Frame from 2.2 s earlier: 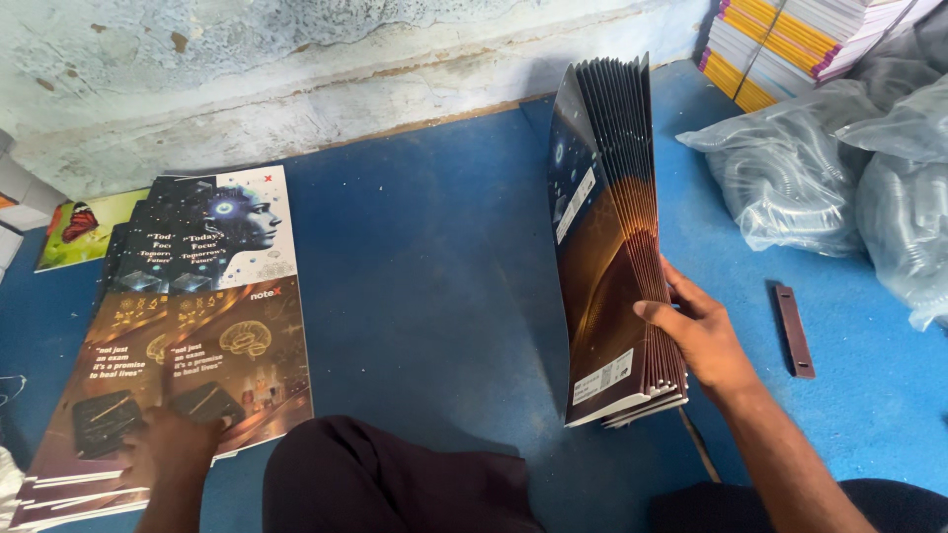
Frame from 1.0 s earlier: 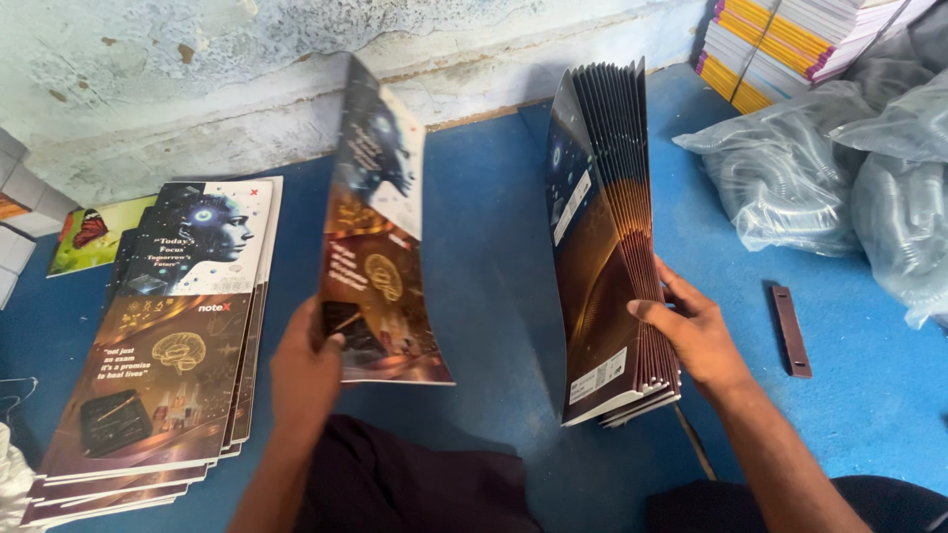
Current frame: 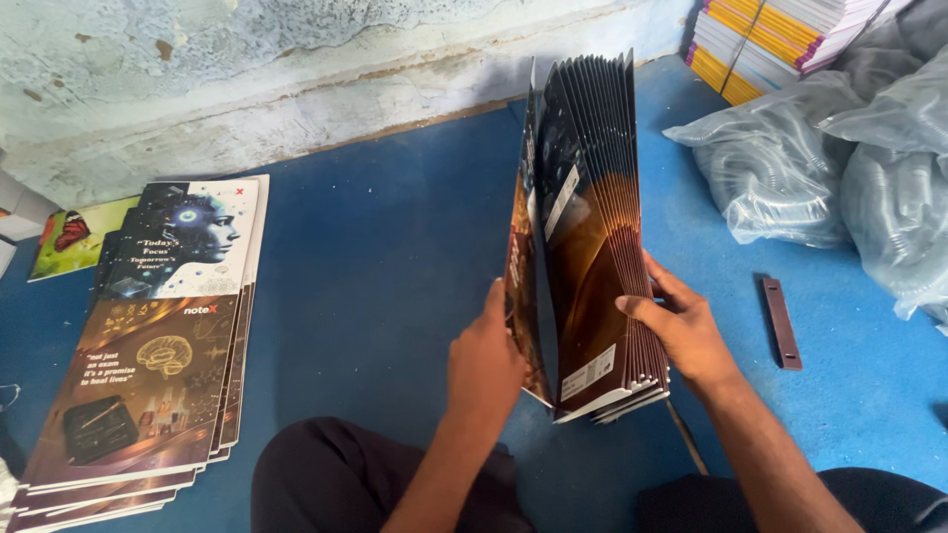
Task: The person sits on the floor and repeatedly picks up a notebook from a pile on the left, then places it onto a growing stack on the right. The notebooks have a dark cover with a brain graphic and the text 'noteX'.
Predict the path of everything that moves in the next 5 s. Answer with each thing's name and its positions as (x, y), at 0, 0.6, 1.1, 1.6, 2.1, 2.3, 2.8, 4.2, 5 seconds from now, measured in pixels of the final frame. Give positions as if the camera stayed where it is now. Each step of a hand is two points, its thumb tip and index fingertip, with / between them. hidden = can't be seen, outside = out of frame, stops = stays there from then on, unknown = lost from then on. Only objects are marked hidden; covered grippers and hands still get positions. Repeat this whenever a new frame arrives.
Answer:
dark noteX notebook: (526, 252) (560, 237) (565, 236) (568, 239) (568, 242) (568, 242) (561, 239) stops
dark noteX notebook: (167, 305) (167, 305) (167, 305) (167, 305) (167, 305) (167, 305) (148, 303) (197, 292) (211, 277)
left hand: (508, 335)/(495, 281) (592, 312)/(583, 283) (611, 326)/(611, 293) (601, 329)/(571, 285) (421, 282)/(396, 247) (353, 286)/(328, 258) (239, 354)/(215, 334) (228, 401)/(142, 403) (190, 378)/(180, 360)

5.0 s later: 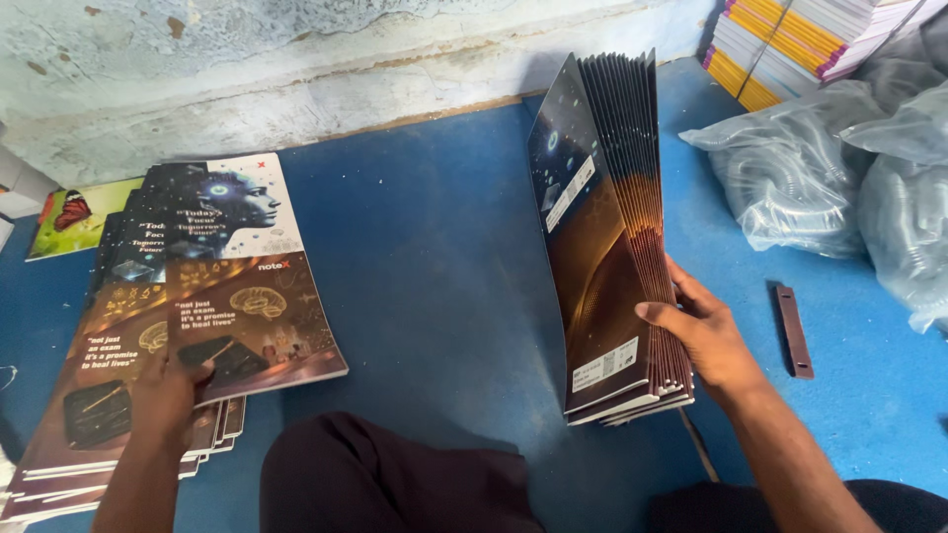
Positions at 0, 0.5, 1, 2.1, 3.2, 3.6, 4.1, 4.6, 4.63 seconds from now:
dark noteX notebook: (240, 264) (310, 230) (449, 229) (589, 236) (625, 230) (616, 232) (610, 235) stops
left hand: (205, 365)/(194, 346) (289, 336)/(257, 286) (420, 336)/(395, 287) (581, 343)/(555, 287) (601, 308)/(626, 293) (594, 312)/(617, 303) (590, 309)/(616, 309) (484, 297)/(474, 281) (468, 295)/(458, 280)

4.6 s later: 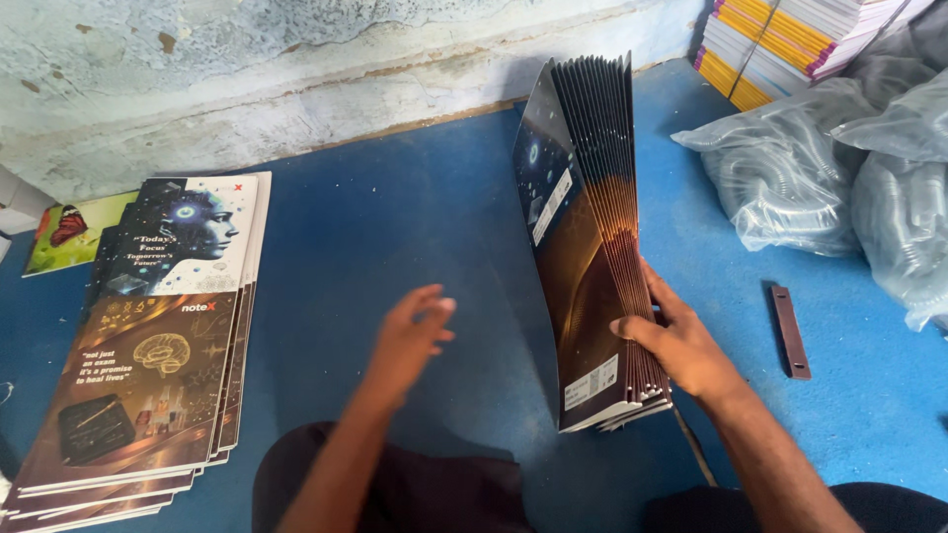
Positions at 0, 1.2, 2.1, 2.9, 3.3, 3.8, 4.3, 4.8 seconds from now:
dark noteX notebook: (166, 302) (161, 301) (209, 294) (234, 261) (299, 222) (436, 235) (517, 247) (557, 240)
left hand: (446, 304)/(439, 289) (177, 419)/(148, 403) (219, 413)/(136, 425) (200, 364)/(177, 331) (266, 320)/(241, 276) (405, 324)/(390, 273) (503, 339)/(491, 283) (587, 334)/(572, 287)

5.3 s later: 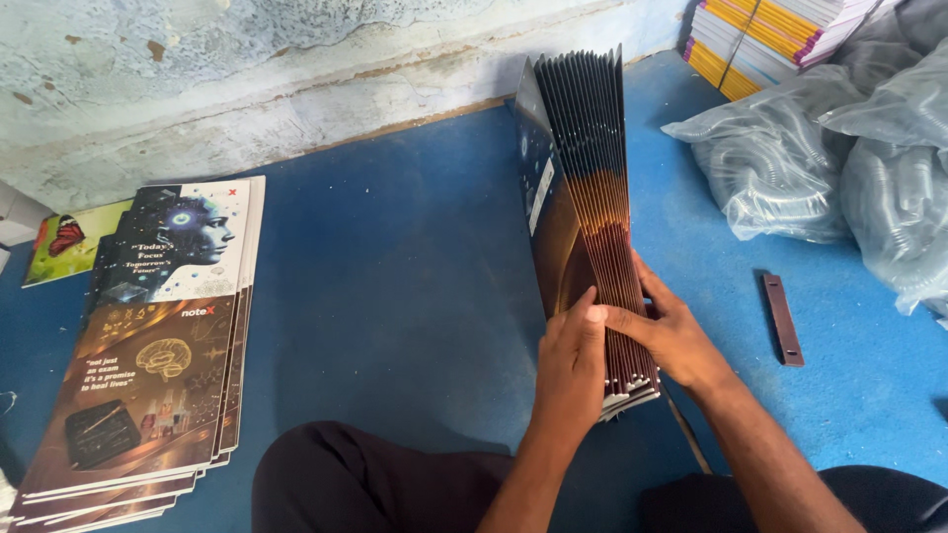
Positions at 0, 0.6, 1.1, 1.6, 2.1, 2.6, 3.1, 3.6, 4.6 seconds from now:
dark noteX notebook: (166, 305) (166, 305) (166, 305) (166, 305) (147, 311) (162, 306) (228, 293) (245, 288) (328, 239)
left hand: (591, 308)/(594, 292) (572, 301)/(573, 293) (457, 291)/(431, 260) (294, 317)/(271, 292) (179, 403)/(152, 393) (207, 413)/(165, 411) (244, 398)/(185, 400) (231, 415)/(168, 420) (336, 346)/(303, 303)

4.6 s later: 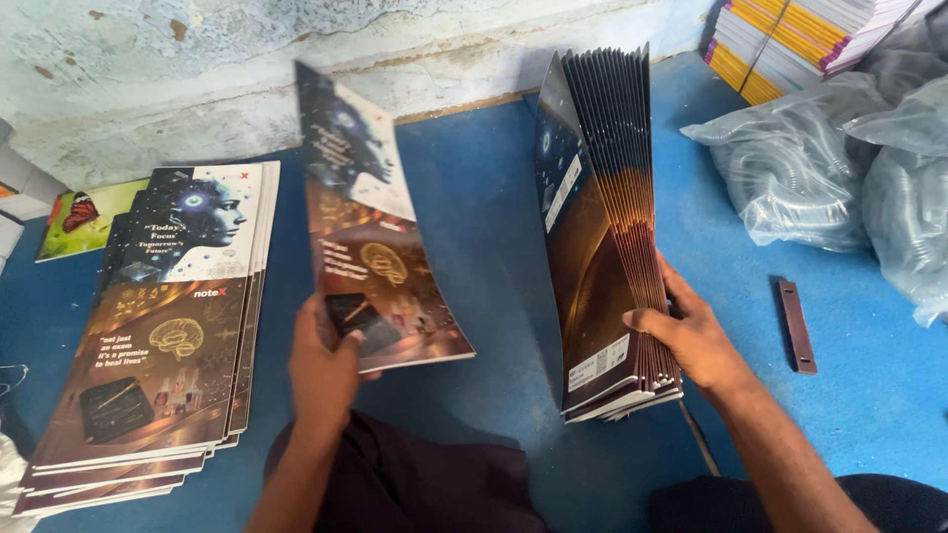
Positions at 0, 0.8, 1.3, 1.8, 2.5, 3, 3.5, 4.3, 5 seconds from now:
dark noteX notebook: (366, 225) (525, 239) (568, 230) (580, 231) (578, 235) (565, 237) (557, 234) stops
dark noteX notebook: (178, 290) (178, 290) (178, 290) (178, 290) (178, 290) (178, 290) (162, 286) (200, 283) (236, 269)
left hand: (359, 334)/(328, 290) (504, 348)/(488, 293) (578, 349)/(566, 290) (615, 316)/(606, 292) (489, 257)/(514, 262) (321, 274)/(300, 265) (223, 355)/(201, 331) (225, 387)/(197, 372) (232, 370)/(205, 366)

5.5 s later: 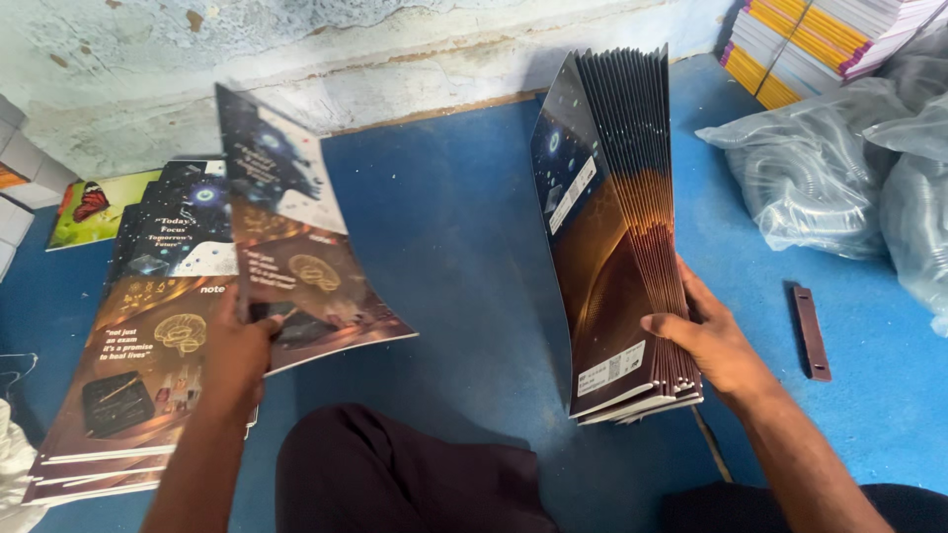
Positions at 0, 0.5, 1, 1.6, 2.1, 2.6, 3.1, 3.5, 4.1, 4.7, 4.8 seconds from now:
dark noteX notebook: (293, 234) (419, 234) (547, 240) (582, 232) (604, 231) (597, 233) (594, 237) (594, 238) (583, 237) stops
dark noteX notebook: (178, 284) (178, 284) (178, 284) (178, 284) (178, 284) (178, 284) (178, 284) (178, 284) (182, 286) (220, 281) (221, 280)
left hand: (279, 321)/(263, 288) (393, 320)/(374, 266) (512, 327)/(497, 265) (587, 316)/(555, 267) (630, 296)/(602, 279) (609, 287)/(616, 281) (597, 293)/(595, 281) (407, 268)/(392, 251) (204, 380)/(172, 365) (244, 383)/(231, 370) (240, 388)/(188, 365)

